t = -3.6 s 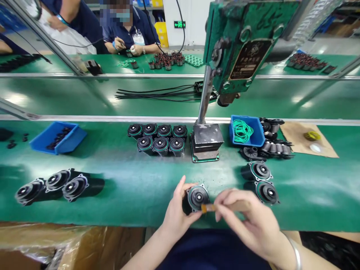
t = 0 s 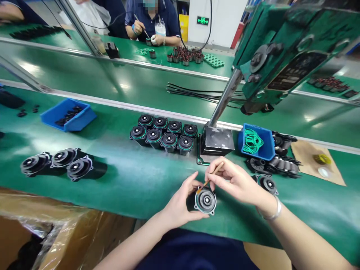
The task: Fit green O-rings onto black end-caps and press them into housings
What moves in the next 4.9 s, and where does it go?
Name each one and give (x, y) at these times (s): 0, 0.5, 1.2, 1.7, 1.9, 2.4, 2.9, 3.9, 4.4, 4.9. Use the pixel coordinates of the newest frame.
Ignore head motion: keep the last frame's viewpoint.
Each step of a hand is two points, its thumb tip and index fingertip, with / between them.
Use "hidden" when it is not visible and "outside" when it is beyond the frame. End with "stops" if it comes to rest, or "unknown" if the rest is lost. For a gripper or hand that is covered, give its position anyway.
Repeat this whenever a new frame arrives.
small wooden-handled brush: (211, 176) (233, 203) (200, 217) (224, 198) (242, 195) (297, 175) (268, 185) (234, 190) (231, 203) (215, 218)
black housing with end-cap: (205, 200) (206, 201) (207, 201) (199, 201) (177, 180) (181, 158) stops
black housing with end-cap: (267, 184) (267, 184) (267, 184) (267, 184) (267, 184) (267, 184) (224, 191) (215, 199) stops
left hand: (209, 219)/(197, 174) (209, 217)/(197, 175) (211, 218)/(197, 177) (201, 215)/(197, 175) (181, 191)/(183, 162) (215, 198)/(214, 167) (227, 205)/(225, 169) (218, 215)/(208, 173) (221, 215)/(209, 175) (221, 216)/(208, 175)
right hand: (211, 177)/(210, 176) (228, 205)/(229, 204) (215, 251)/(202, 241) (245, 239)/(230, 226) (256, 220)/(244, 217) (309, 188)/(298, 178) (270, 195)/(261, 182) (234, 186)/(237, 189) (235, 218)/(236, 214) (226, 254)/(214, 244)

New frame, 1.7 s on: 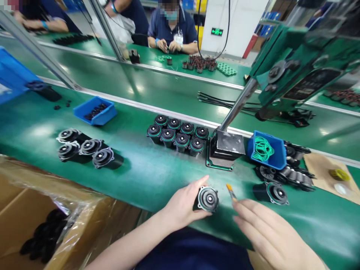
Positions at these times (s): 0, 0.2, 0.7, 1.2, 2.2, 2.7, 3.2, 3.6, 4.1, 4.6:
small wooden-handled brush: (233, 197) (250, 197) (308, 184) (277, 191) (243, 191) (240, 203) (223, 216) (247, 198) (270, 197) (295, 196)
black housing with end-cap: (207, 200) (187, 177) (191, 157) stops
black housing with end-cap: (274, 194) (274, 194) (274, 194) (231, 193) (222, 200) (222, 201) (223, 201) (211, 206) (176, 152) (176, 152)
black housing with end-cap: (105, 158) (105, 158) (105, 158) (105, 158) (105, 158) (105, 158) (105, 158) (105, 158) (105, 158) (136, 185)
left hand: (208, 214)/(207, 175) (190, 189)/(195, 161) (223, 198)/(225, 167) (234, 208)/(234, 172) (224, 216)/(217, 175) (228, 216)/(218, 176) (227, 217)/(217, 176) (210, 223)/(210, 182) (172, 166)/(165, 139) (146, 187)/(143, 172)
right hand: (254, 237)/(238, 225) (264, 223)/(252, 219) (321, 198)/(310, 188) (279, 201)/(270, 187) (244, 187)/(246, 191) (244, 217)/(245, 212) (234, 250)/(222, 240) (265, 238)/(247, 220) unknown

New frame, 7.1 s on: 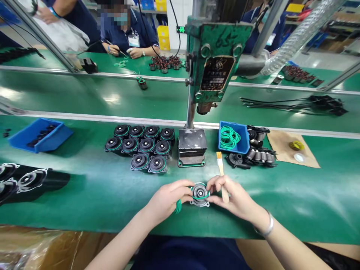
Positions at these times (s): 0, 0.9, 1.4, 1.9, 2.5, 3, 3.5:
small wooden-handled brush: (222, 177) (226, 182) (223, 180) (233, 180) (250, 182) (196, 172) (199, 170)
bunch of green O-rings: (178, 205) (176, 211) (177, 209) (178, 214) (187, 212) (184, 211) (184, 211)
green O-ring: (200, 197) (198, 186) (200, 193) (200, 194) hidden hidden hidden
left hand: (193, 200)/(196, 194) (194, 204)/(195, 193) (193, 204)/(195, 192) (192, 202)/(194, 201) (202, 208)/(193, 180) (202, 208)/(190, 173) (201, 206)/(190, 172)
right hand: (209, 201)/(218, 194) (207, 206)/(218, 203) (207, 207)/(217, 200) unknown

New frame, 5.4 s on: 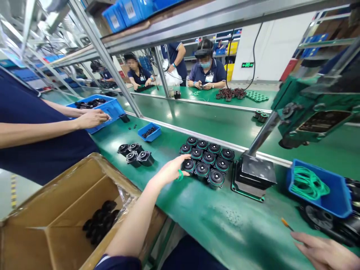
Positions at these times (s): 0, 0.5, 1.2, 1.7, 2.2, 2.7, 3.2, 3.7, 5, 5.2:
small wooden-handled brush: hidden hidden (278, 241) (290, 244) (300, 243) (287, 237) (291, 214) (291, 223) (267, 202) (264, 197)
black housing with end-cap: (145, 157) (145, 157) (223, 212) (256, 214) (256, 214) (256, 214) (256, 214) (255, 215) (256, 225) (256, 226)
bunch of green O-rings: (180, 175) (161, 176) (216, 233) (242, 235) (245, 238) (244, 229) (239, 210) (235, 215) (238, 233) (238, 233)
green O-ring: hidden hidden hidden hidden hidden hidden (259, 209) (256, 217) hidden hidden
left hand: (186, 174)/(188, 156) (166, 163)/(162, 155) (223, 229)/(223, 200) (243, 227)/(255, 208) (242, 228)/(262, 233) (237, 217)/(259, 220) (247, 208)/(255, 206) (243, 216)/(251, 213) (255, 241)/(248, 197) (254, 240)/(247, 197)

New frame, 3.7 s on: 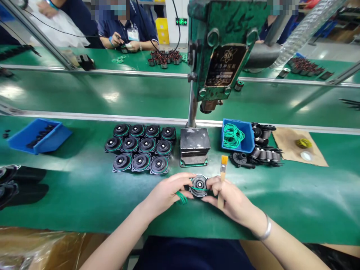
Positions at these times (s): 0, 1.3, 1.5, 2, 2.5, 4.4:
small wooden-handled brush: (222, 181) (202, 175) (199, 171) (222, 194) (195, 203) (229, 197)
black housing with end-cap: (199, 186) (201, 194) (201, 194) (203, 194) (204, 193) (105, 161)
black housing with end-cap: (10, 194) (10, 194) (10, 194) (10, 194) (10, 194) (150, 196)
bunch of green O-rings: (182, 197) (187, 212) (187, 211) (192, 214) (194, 217) (147, 225)
left hand: (189, 193)/(195, 187) (200, 210)/(192, 171) (200, 209)/(192, 172) (202, 208)/(191, 173) (195, 210)/(192, 175) (154, 214)/(153, 188)
right hand: (208, 199)/(214, 199) (201, 178)/(204, 177) (198, 175)/(199, 174) (216, 198)/(220, 199) (204, 228)/(195, 220) (226, 205)/(211, 203)

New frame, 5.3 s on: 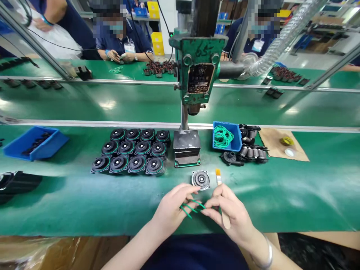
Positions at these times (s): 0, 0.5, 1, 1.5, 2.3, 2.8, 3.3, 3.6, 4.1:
small wooden-handled brush: (222, 198) (235, 184) (226, 182) (222, 177) (220, 184) (218, 191) (224, 166) (195, 172) (192, 171)
black housing with end-cap: (200, 180) (201, 181) (195, 187) (199, 185) (200, 186) (198, 184) (193, 192) stops
bunch of green O-rings: (188, 210) (190, 197) (181, 208) (183, 196) (179, 198) (181, 208) (182, 210) (184, 210) (185, 211)
green O-ring: (199, 203) (213, 177) (203, 178) (200, 182) (200, 188) hidden hidden hidden hidden
left hand: (194, 200)/(199, 191) (200, 196)/(206, 175) (196, 200)/(195, 179) (193, 188)/(194, 185) (193, 191)/(196, 187) (192, 196)/(196, 190) (198, 208)/(191, 172) (199, 210)/(189, 170) (200, 206)/(188, 170)
right hand: (207, 207)/(208, 208) (219, 185)/(220, 187) (211, 185)/(210, 184) (209, 186)/(206, 185) (205, 201)/(207, 189) (211, 199)/(203, 195) (220, 168)/(215, 163) (193, 174)/(197, 170) (191, 173)/(191, 170)

